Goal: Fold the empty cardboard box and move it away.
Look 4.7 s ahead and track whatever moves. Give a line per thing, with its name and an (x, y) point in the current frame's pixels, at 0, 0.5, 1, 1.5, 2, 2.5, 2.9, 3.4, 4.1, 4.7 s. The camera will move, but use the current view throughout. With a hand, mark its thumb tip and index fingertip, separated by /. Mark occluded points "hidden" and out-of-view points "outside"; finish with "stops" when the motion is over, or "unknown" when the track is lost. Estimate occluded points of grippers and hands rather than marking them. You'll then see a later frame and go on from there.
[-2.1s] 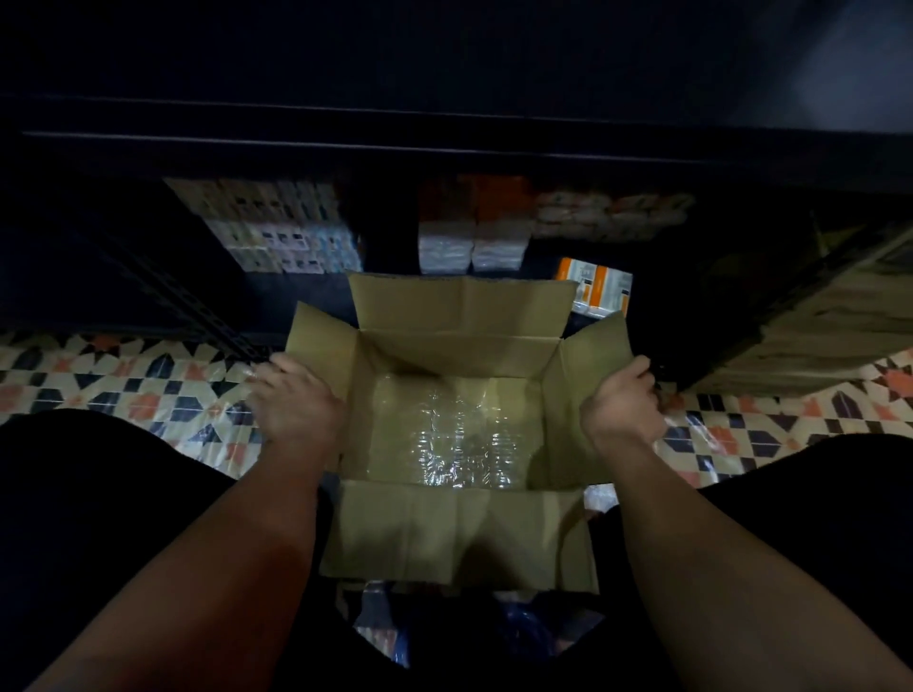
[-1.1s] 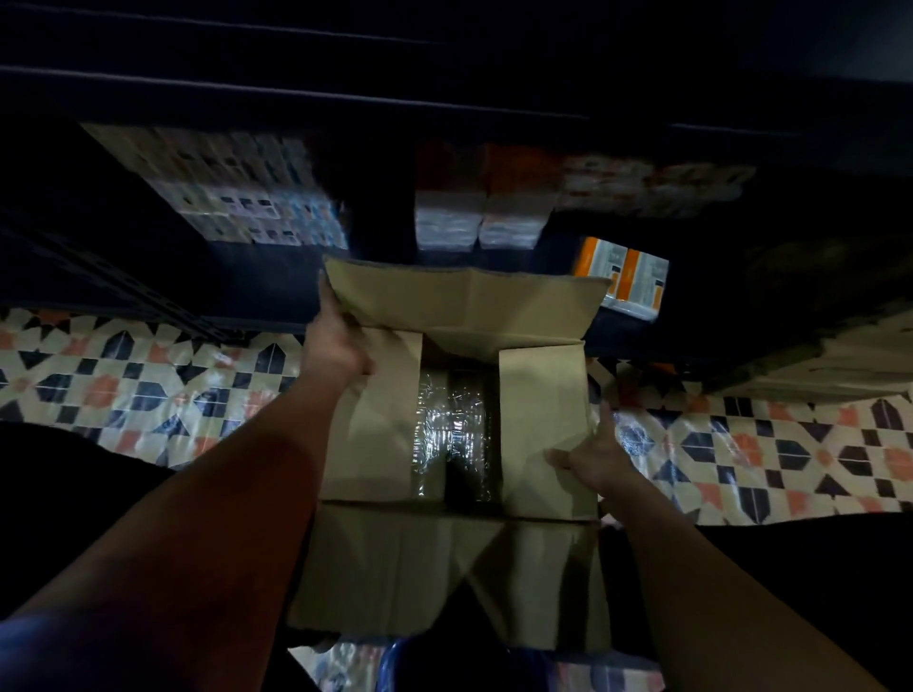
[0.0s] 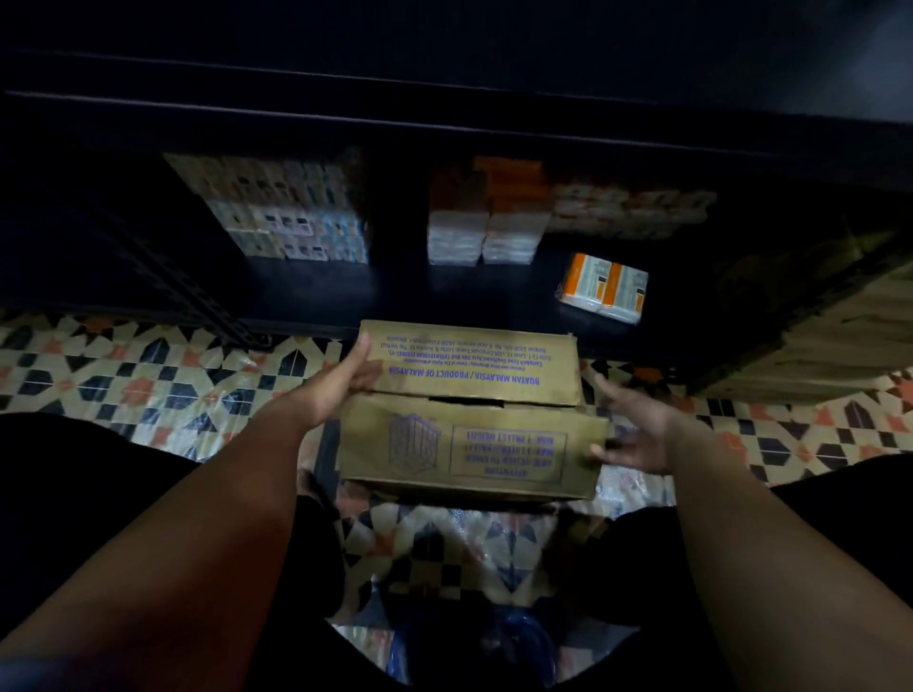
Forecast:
small cardboard box printed 'Product of Malaysia': (471, 410) (470, 404) (468, 399) (473, 399) (519, 181) hidden hidden hidden hidden hidden
left hand: (369, 342)/(388, 373) (398, 396)/(376, 350) (402, 358)/(349, 347) (392, 344)/(350, 366) (261, 54)/(137, 104) outside unknown
right hand: (589, 384)/(588, 410) (552, 379)/(575, 392) (541, 365)/(584, 359) (556, 364)/(600, 372) (824, 45)/(878, 122) unknown

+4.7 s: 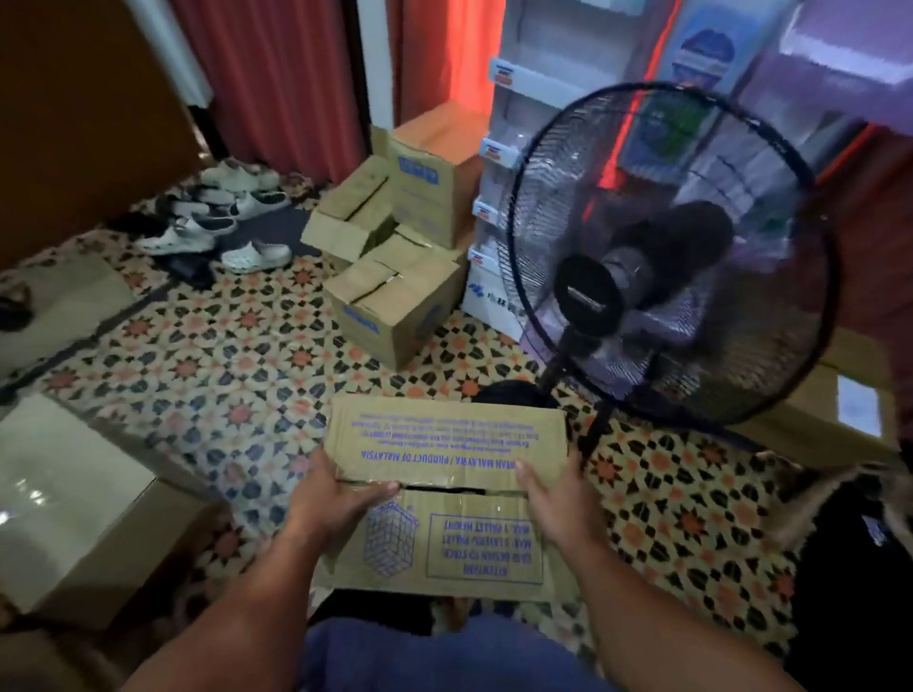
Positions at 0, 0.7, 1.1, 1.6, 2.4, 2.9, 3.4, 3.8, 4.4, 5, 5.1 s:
small cardboard box printed 'Product of Malaysia': (448, 492) (263, 362) (130, 410) (104, 581) (216, 647) (210, 643) (205, 631) (185, 639) (163, 630) stops
left hand: (395, 490)/(340, 456) (216, 387)/(166, 422) (103, 447)/(70, 528) (117, 623)/outside (265, 650)/outside (252, 660)/outside (244, 648)/outside (234, 626)/outside outside outside outside
right hand: (521, 460)/(572, 442) (281, 302)/(306, 273) (95, 345)/(99, 322) (36, 549)/outside (197, 606)/(128, 654) (183, 605)/(165, 665) (178, 597)/(155, 649) (187, 578)/(155, 625) outside outside outside

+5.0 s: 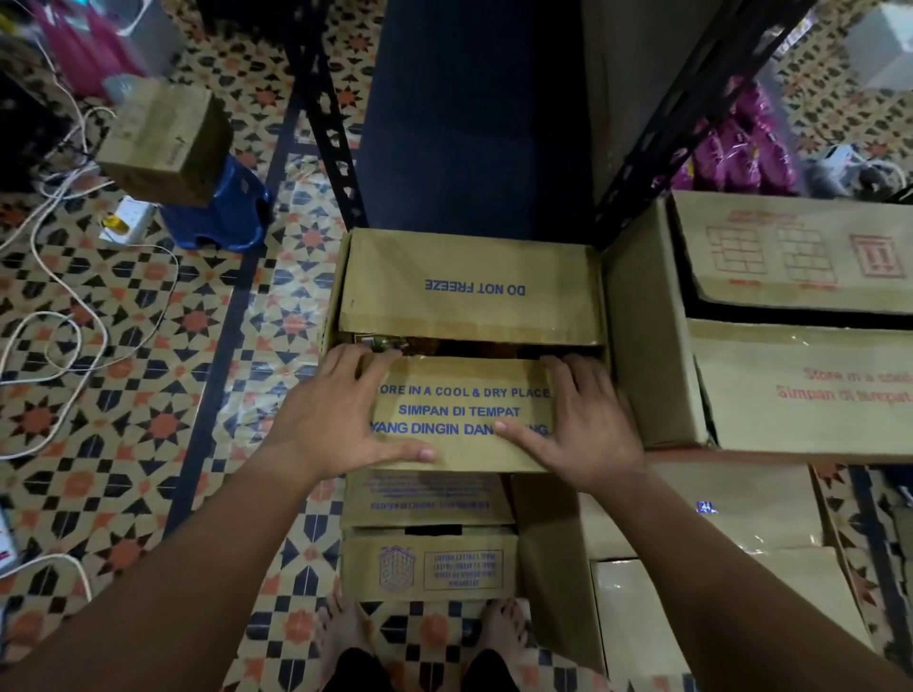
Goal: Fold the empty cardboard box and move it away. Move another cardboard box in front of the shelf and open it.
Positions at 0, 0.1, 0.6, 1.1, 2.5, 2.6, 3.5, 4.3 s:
cardboard box printed 'Do Not Freeze': (468, 350) (464, 356) (451, 388) (454, 389) (415, 649) outside (9, 630) (72, 240)
left hand: (434, 447)/(395, 345) (431, 456)/(391, 352) (391, 461)/(367, 373) (334, 333)/(298, 275) outside outside outside outside
right hand: (500, 414)/(549, 355) (496, 421)/(547, 358) (497, 450)/(546, 396) (606, 372)/(637, 338) (596, 645)/(604, 645) (587, 691)/outside (115, 611)/(127, 605) (167, 194)/(159, 179)

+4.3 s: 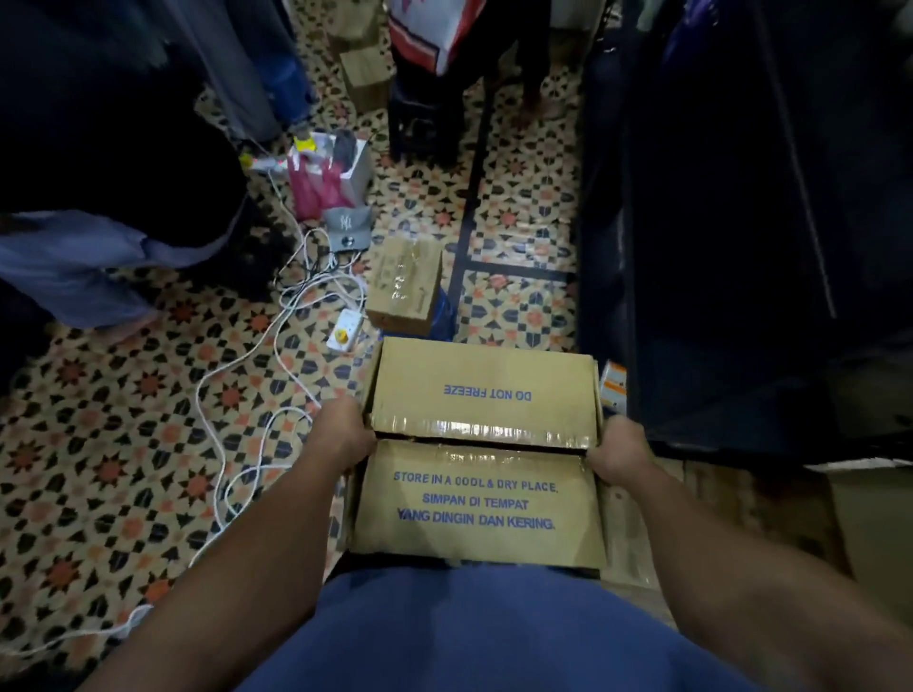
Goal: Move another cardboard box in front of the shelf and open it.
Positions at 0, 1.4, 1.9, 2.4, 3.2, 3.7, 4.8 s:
cardboard box printed 'Do Not Freeze': (481, 449) (589, 51) (606, 37) (606, 124) (553, 236) (547, 262) (537, 242)
left hand: (359, 434)/(359, 436) (493, 127)/(493, 125) (542, 96)/(545, 96) (573, 158)/(576, 158) (543, 239)/(542, 241) (542, 258)/(543, 259) (599, 253)/(622, 247)
right hand: (592, 453)/(599, 451) (637, 198)/(639, 197) (604, 211)/(605, 214) (573, 299)/(575, 302) (530, 339)/(530, 337) (536, 352)/(536, 347) (496, 294)/(557, 292)

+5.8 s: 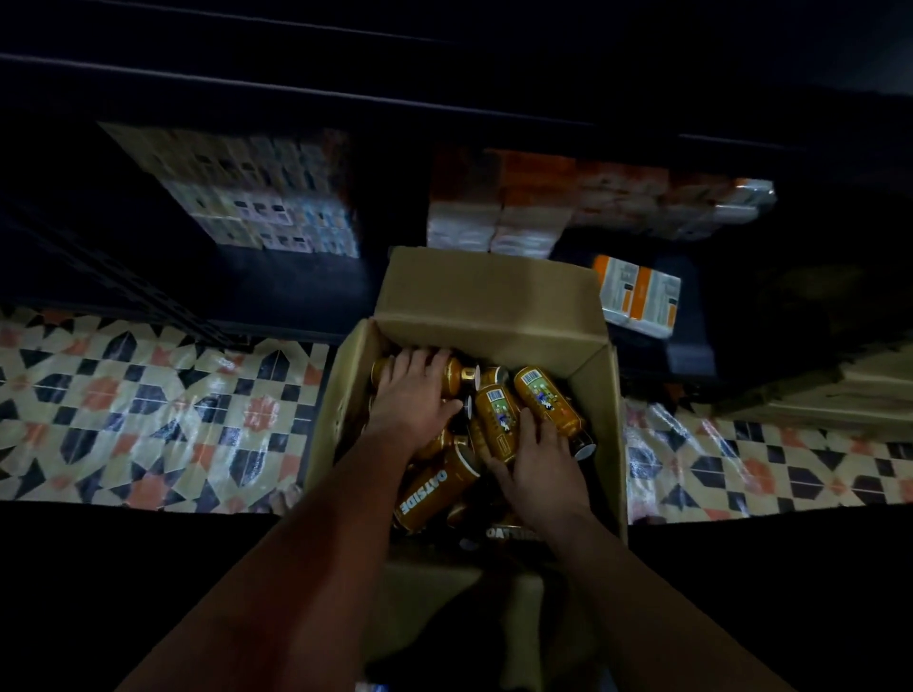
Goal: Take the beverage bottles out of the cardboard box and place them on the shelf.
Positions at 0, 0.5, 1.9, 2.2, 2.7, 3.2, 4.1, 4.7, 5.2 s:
orange Oatside bottle: (421, 375) (440, 370) hidden hidden hidden hidden hidden hidden hidden
orange Oatside bottle: (496, 421) (507, 416) outside outside outside outside outside outside outside
left hand: (461, 398)/(445, 340) (457, 406)/(454, 349) outside outside outside outside outside outside outside
right hand: (486, 451)/(529, 404) (503, 444)/(517, 397) outside outside outside outside outside outside outside

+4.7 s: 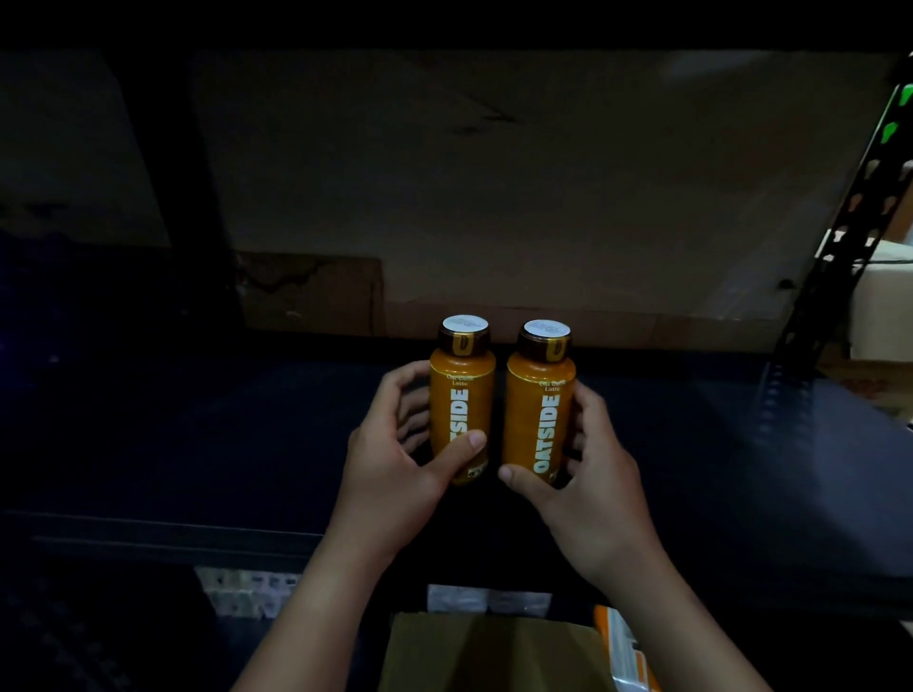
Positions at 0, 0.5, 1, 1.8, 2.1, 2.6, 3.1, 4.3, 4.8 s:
orange Oatside bottle: (461, 399) (456, 395) (308, 368) (231, 333) (225, 332) (218, 332) (217, 331) (202, 339) (202, 339)
orange Oatside bottle: (539, 404) (532, 402) (415, 378) (280, 331) (277, 331) (265, 331) (264, 330) (248, 344) (248, 344)
left hand: (484, 443)/(439, 365) (477, 440)/(430, 373) (289, 397)/(249, 338) (202, 352)/(161, 301) (195, 351)/(149, 305) (195, 351)/(124, 294) (193, 350)/(121, 293) (326, 540)/(321, 539) outside
right hand: (500, 476)/(551, 374) (499, 468)/(548, 372) (361, 438)/(404, 348) (227, 370)/(269, 315) (226, 373)/(268, 312) (223, 376)/(259, 313) (224, 374)/(258, 313) (338, 577)/(349, 530) outside

